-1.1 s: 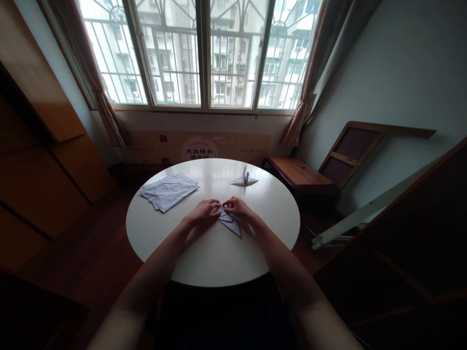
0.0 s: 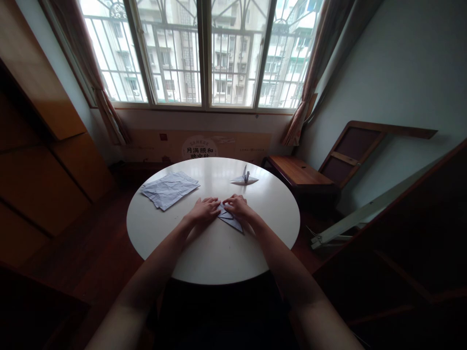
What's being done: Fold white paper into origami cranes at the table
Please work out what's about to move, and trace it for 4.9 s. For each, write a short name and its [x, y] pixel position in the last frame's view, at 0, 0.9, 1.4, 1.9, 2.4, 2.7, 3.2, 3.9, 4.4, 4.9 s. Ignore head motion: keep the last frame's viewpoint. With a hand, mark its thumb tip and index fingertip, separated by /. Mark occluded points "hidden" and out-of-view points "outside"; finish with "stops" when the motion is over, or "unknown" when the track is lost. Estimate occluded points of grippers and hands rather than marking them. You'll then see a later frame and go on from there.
right hand: [224, 208]/[223, 204] [226, 207]/[222, 207] [232, 203]/[223, 201] [230, 206]/[224, 207] [229, 206]/[224, 207] [228, 206]/[224, 207] [228, 206]/[224, 206] [232, 204]/[227, 205] stops

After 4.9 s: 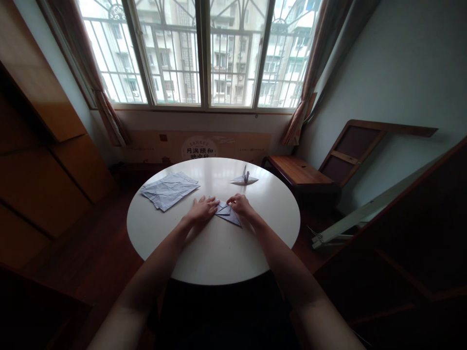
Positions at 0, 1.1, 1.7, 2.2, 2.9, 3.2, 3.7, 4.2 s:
partly folded white origami paper: [225, 211] [225, 211] [225, 211] [225, 211] [222, 202] stops

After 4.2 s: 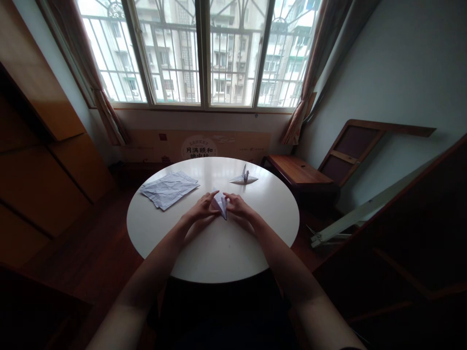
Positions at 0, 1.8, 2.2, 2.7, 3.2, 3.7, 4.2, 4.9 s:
left hand: [220, 212]/[220, 193] [214, 209]/[216, 204] [216, 210]/[221, 203] [213, 205]/[220, 202] [216, 205]/[216, 205] [219, 206]/[217, 191] [220, 209]/[222, 205] [220, 208]/[222, 205]

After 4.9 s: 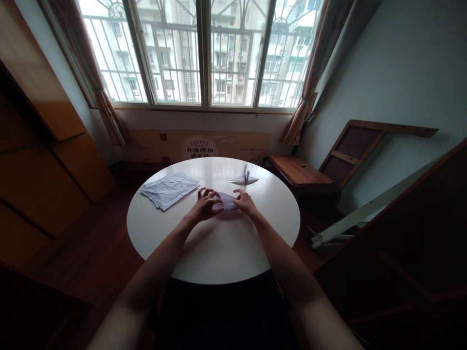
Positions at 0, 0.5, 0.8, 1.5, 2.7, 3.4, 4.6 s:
left hand: [221, 208]/[222, 206] [213, 205]/[217, 205] [214, 205]/[220, 200] [216, 208]/[224, 202] [211, 206]/[219, 203] [220, 211]/[221, 207] [219, 208]/[222, 205]
right hand: [234, 202]/[233, 193] [224, 204]/[226, 205] [226, 205]/[226, 205] [227, 206]/[225, 205] [233, 201]/[230, 200] [226, 206]/[227, 203] [225, 207]/[223, 204]

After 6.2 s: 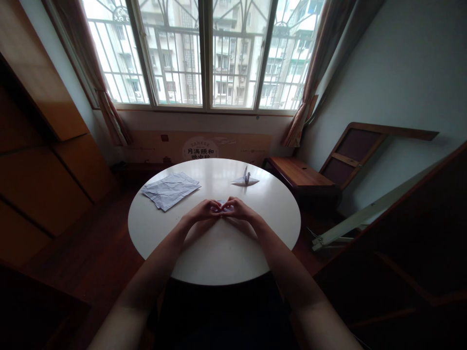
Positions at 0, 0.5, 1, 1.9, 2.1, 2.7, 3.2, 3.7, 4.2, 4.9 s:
left hand: [222, 215]/[222, 214] [220, 211]/[221, 211] [220, 210]/[221, 209] [215, 210]/[221, 212] [215, 211]/[221, 213] [217, 211]/[221, 212] [212, 212]/[221, 213] [215, 209]/[219, 209] stops

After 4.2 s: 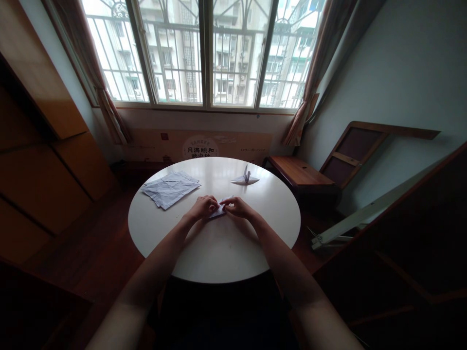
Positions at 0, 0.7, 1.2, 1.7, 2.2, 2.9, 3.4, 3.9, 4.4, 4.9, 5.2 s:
left hand: [216, 208]/[220, 209] [216, 208]/[221, 208] [218, 217]/[219, 212] [218, 210]/[218, 211] [216, 210]/[220, 211] [216, 214]/[217, 213] [215, 212]/[215, 212] stops
right hand: [225, 208]/[218, 206] [224, 210]/[219, 206] [221, 217]/[221, 212] [221, 211]/[221, 211] [223, 212]/[220, 211] [224, 214]/[224, 212] [224, 214]/[223, 211] [225, 210]/[221, 207] [224, 209]/[222, 208] [223, 210]/[223, 208] [224, 215]/[219, 203]

